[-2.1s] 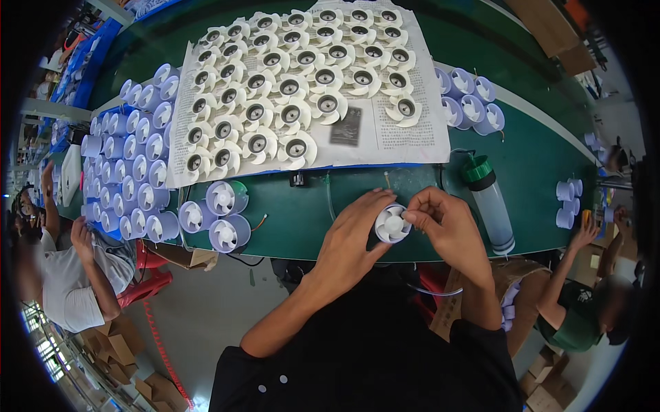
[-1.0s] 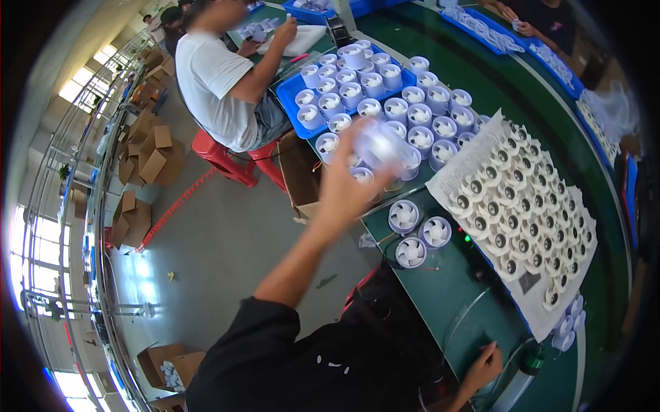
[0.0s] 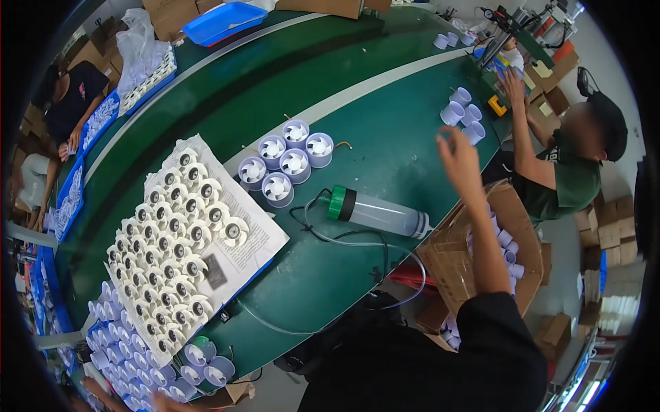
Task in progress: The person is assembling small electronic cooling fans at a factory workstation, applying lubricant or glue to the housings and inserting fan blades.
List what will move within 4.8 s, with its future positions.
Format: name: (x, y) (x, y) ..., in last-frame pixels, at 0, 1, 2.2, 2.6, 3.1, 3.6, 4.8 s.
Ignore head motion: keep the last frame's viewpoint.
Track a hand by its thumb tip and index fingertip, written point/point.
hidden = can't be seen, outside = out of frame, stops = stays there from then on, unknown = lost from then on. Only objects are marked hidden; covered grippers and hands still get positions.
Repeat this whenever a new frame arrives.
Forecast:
lavender fan housing: (452, 113) (452, 113) (375, 160) (383, 155) (390, 154) (357, 268) (306, 306)
lavender fan housing: hidden (463, 124) (463, 124) (412, 132) (383, 140) (253, 312) (233, 334)
lavender fan housing: hidden (454, 110) (434, 140) (406, 140) (410, 129) (332, 233) (286, 288)
lavender fan housing: (473, 133) (473, 133) (473, 133) (420, 159) (415, 163) hidden (332, 290)
large dispenser syringe with green cap: (377, 212) (377, 212) (377, 212) (377, 212) (377, 212) (377, 212) (376, 235)
left hand: (162, 384)/(160, 377) (284, 347)/(294, 345) (376, 178)/(376, 146) (384, 169)/(381, 140) (297, 254)/(294, 239) (311, 330)/(266, 314) (318, 317)/(285, 301)
right hand: (444, 145)/(449, 136) (437, 130)/(437, 123) (427, 134)/(427, 128) (399, 142)/(397, 137) (401, 145)/(399, 135) (368, 251)/(343, 246) (451, 261)/(338, 157)

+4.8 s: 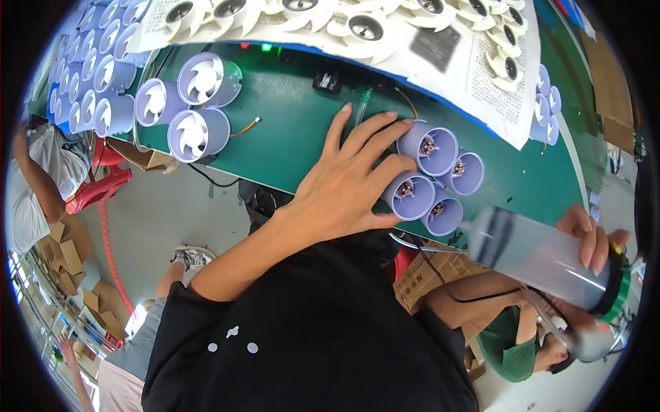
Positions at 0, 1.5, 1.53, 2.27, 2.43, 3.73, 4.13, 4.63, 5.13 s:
lavender fan housing: (431, 148) (410, 151) (413, 150) (423, 146) (423, 145) (433, 146) stops
large dispenser syringe with green cap: (547, 260) (523, 245) (524, 245) (540, 207) (537, 204) (545, 238) (540, 229) (543, 229) (533, 280)
left hand: (392, 214)/(407, 166) (397, 212)/(409, 168) (397, 212)/(409, 168) (391, 220)/(431, 177) (391, 221)/(432, 176) (399, 216)/(449, 180) (399, 215)/(449, 179) (403, 214)/(448, 178) (402, 228)/(443, 202)
right hand: (574, 346)/(620, 235) (543, 362)/(602, 229) (541, 359)/(604, 230) (584, 314)/(616, 193) (589, 306)/(612, 189) (578, 321)/(611, 230) (577, 310)/(603, 222) (583, 312)/(609, 215) (555, 359)/(598, 273)

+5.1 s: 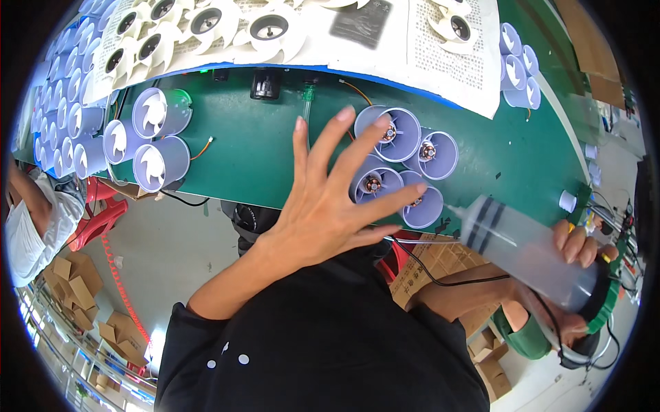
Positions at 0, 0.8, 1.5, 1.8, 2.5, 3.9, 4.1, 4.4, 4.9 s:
lavender fan housing: (376, 187) (376, 187) (376, 187) (376, 187) (376, 187) (305, 155) (327, 170) (340, 193) (343, 193)
large dispenser syringe with green cap: (536, 260) (519, 248) (516, 248) (518, 250) (563, 279) (517, 194) stops
white fan blade: outside outside outside outside outside (384, 70) (341, 161) (341, 187) (341, 182)
left hand: (380, 224)/(416, 190) (400, 227)/(413, 190) unknown
right hand: (567, 347)/(607, 244) (551, 344)/(588, 232) (553, 342)/(591, 228) (557, 336)/(593, 228) (571, 348)/(604, 289) (430, 100)/(436, 89) (375, 166)/(378, 155) (369, 190)/(372, 183) (413, 225)/(422, 234)

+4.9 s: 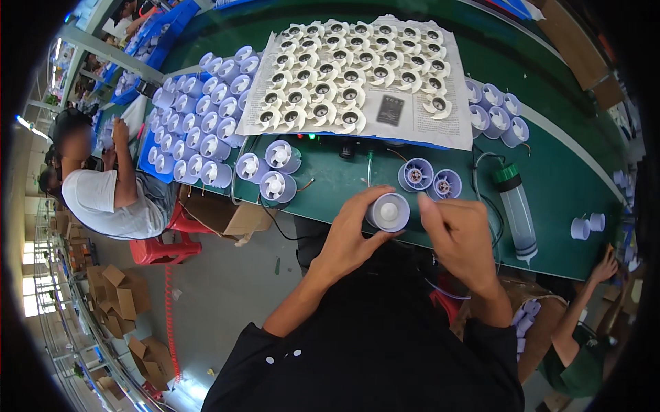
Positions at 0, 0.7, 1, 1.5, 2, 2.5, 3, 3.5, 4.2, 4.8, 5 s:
lavender fan housing: (388, 212) (141, 137) (155, 145) hidden hidden hidden hidden hidden hidden hidden hidden
lavender fan housing: (416, 174) (416, 174) (416, 174) (416, 174) (417, 180) (391, 188) (393, 196) (387, 194) (391, 189) (400, 203) (397, 202)
white fan blade: (389, 212) (144, 134) (155, 143) hidden hidden hidden hidden hidden hidden hidden hidden
white fan blade: (437, 105) (437, 105) (437, 105) (437, 105) (424, 126) (406, 152) (391, 187) (384, 182) (388, 179) (394, 193) (394, 197)
left hand: (391, 233)/(386, 190) (153, 133)/(135, 134) (159, 139)/(153, 139) (225, 154)/(235, 149) (414, 200)/(413, 162) (397, 207)/(389, 163) (388, 217)/(394, 171) (389, 210)/(389, 167) (392, 209)/(396, 164) (397, 222)/(404, 175) (393, 223)/(398, 174)
right hand: (420, 209)/(431, 222) (478, 174)/(470, 208) (469, 186)/(462, 223) (445, 137)/(445, 129) (443, 129)/(442, 123) (424, 172)/(428, 161) (405, 182)/(408, 184) (405, 183)/(408, 177) (404, 194)/(402, 182) (403, 201)/(408, 196) (411, 208)/(439, 214)

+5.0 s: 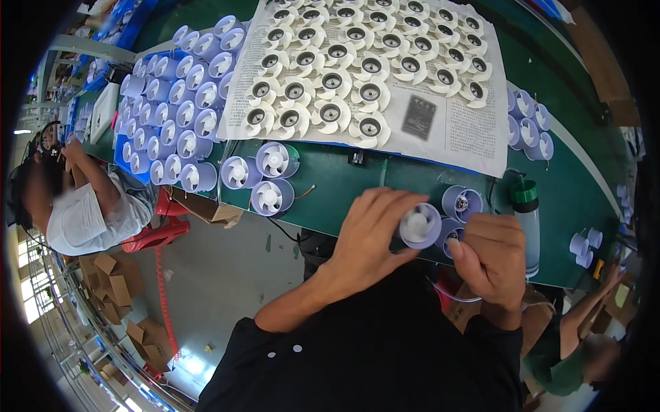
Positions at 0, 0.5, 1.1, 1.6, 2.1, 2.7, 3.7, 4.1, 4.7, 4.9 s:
lavender fan housing: (418, 227) (406, 214) (330, 179) (154, 159) (119, 142) hidden hidden hidden hidden hidden
lavender fan housing: (462, 203) (462, 203) (462, 203) (462, 203) (462, 203) (462, 203) (431, 203) (415, 205) (403, 197) (360, 205)
lavender fan housing: (451, 238) (451, 238) (451, 238) (451, 238) (451, 238) (451, 238) (451, 238) (451, 238) (451, 238) (446, 224)
white fan blade: (418, 226) (403, 213) (327, 180) (151, 159) (117, 141) hidden hidden hidden hidden hidden
white fan blade: (445, 78) (445, 78) (445, 78) (445, 78) (445, 78) (445, 78) (457, 153) (415, 205) (402, 198) (354, 205)
left hand: (409, 244)/(424, 198) (394, 236)/(409, 183) (352, 204)/(326, 195) (165, 156)/(145, 152) (123, 136)/(111, 143) (173, 168)/(173, 158) (425, 224)/(426, 174) (412, 225)/(414, 180) (406, 221)/(405, 193) (376, 232)/(365, 198)
right hand: (439, 250)/(465, 257) (443, 238)/(470, 254) (462, 208)/(468, 225) (483, 208)/(481, 222) (485, 213)/(481, 234) (491, 201)/(490, 207) (469, 177)/(467, 165) (430, 201)/(433, 198) (449, 232)/(459, 222) (444, 233)/(447, 209)

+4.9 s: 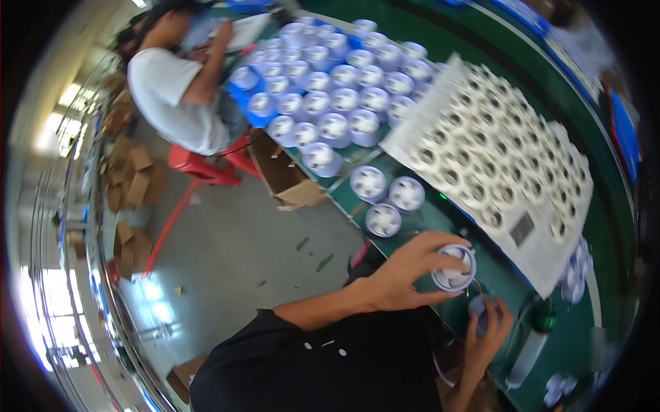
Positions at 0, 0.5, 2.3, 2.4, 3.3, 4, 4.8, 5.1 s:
lavender fan housing: (453, 268) (229, 88) hidden hidden hidden hidden hidden hidden
lavender fan housing: (481, 312) (482, 309) (478, 302) (478, 303) (485, 300) (478, 299) (434, 232) (243, 88)
white fan blade: (453, 267) (227, 86) hidden hidden hidden hidden hidden hidden
white fan blade: (559, 230) (559, 230) (565, 226) (565, 226) (505, 299) (490, 298) (432, 231) (242, 85)
left hand: (447, 294)/(464, 266) (234, 91)/(218, 87) (468, 312)/(492, 286) (468, 312)/(492, 286) (475, 314)/(500, 281) (465, 310)/(496, 282) (433, 259)/(428, 229) (259, 86)/(234, 81)
right hand: (475, 318)/(489, 300) (481, 309)/(493, 295) (544, 250)/(547, 236) (544, 250)/(548, 236) (506, 305)/(504, 304) (506, 326)/(501, 343) (506, 309)/(488, 325) (496, 308)/(481, 320)

